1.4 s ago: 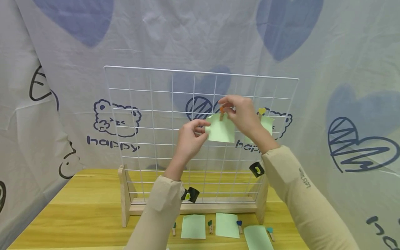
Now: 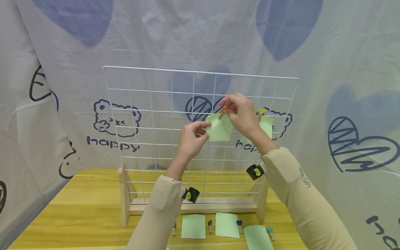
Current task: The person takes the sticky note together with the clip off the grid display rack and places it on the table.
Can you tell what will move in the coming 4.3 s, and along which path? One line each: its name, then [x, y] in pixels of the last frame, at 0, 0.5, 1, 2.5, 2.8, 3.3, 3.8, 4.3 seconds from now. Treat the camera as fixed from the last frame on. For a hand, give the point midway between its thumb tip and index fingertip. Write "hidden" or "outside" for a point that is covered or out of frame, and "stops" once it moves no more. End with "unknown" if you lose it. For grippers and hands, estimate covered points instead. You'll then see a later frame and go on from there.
light green sticky note: [219, 128] [221, 129] [222, 129] [222, 141] [221, 144] [221, 150] [219, 157] [218, 165]
orange wooden clip: [223, 113] [224, 111] [229, 109] [240, 125] [239, 131] [239, 143] [237, 153] [239, 164]
left hand: [208, 130] [208, 131] [209, 131] [208, 143] [207, 146] [207, 153] [206, 159] [204, 167]
right hand: [222, 109] [224, 106] [229, 106] [233, 125] [233, 131] [233, 140] [232, 150] [233, 159]

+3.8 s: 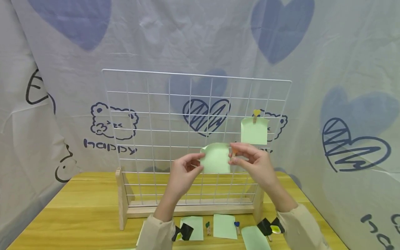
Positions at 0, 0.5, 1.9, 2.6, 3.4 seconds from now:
light green sticky note: [216, 158] [215, 166] [215, 191] [215, 200] [217, 218]
orange wooden clip: [233, 154] [235, 164] [239, 198] [239, 210] [243, 222]
left hand: [203, 160] [201, 168] [202, 190] [203, 199] [206, 215]
right hand: [228, 151] [230, 160] [235, 190] [234, 203] [238, 216]

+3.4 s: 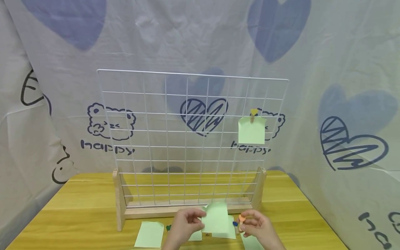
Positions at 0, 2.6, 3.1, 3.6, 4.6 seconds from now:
light green sticky note: [216, 218] [228, 246] stops
left hand: [204, 215] [215, 244] unknown

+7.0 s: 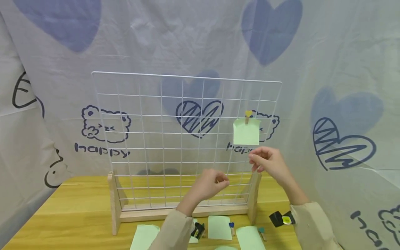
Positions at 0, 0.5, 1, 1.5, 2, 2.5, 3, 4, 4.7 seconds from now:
left hand: [227, 180] [227, 163] [226, 148] [228, 144] [231, 140] stops
right hand: [245, 154] [247, 144] [249, 130] [248, 118] [250, 108] [245, 110] stops

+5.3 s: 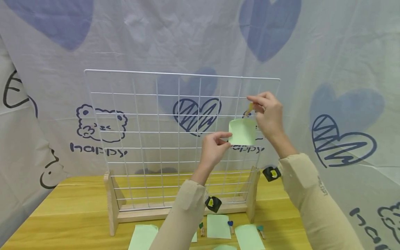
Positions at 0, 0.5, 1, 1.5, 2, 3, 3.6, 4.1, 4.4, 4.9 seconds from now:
light green sticky note: [242, 132] [241, 134] [240, 139] [241, 146] [239, 152] [240, 166] [239, 177] [239, 187] [239, 192] [243, 200]
yellow wooden clip: [249, 109] [250, 111] [250, 113] [252, 119] [253, 127] [256, 146] [259, 158] [258, 170] [258, 178] [261, 190]
left hand: [228, 139] [228, 142] [227, 146] [228, 152] [227, 158] [227, 171] [226, 183] [226, 192] [227, 196] [230, 204]
right hand: [249, 104] [248, 107] [250, 112] [253, 116] [254, 124] [258, 142] [258, 153] [257, 165] [256, 172] [259, 183]

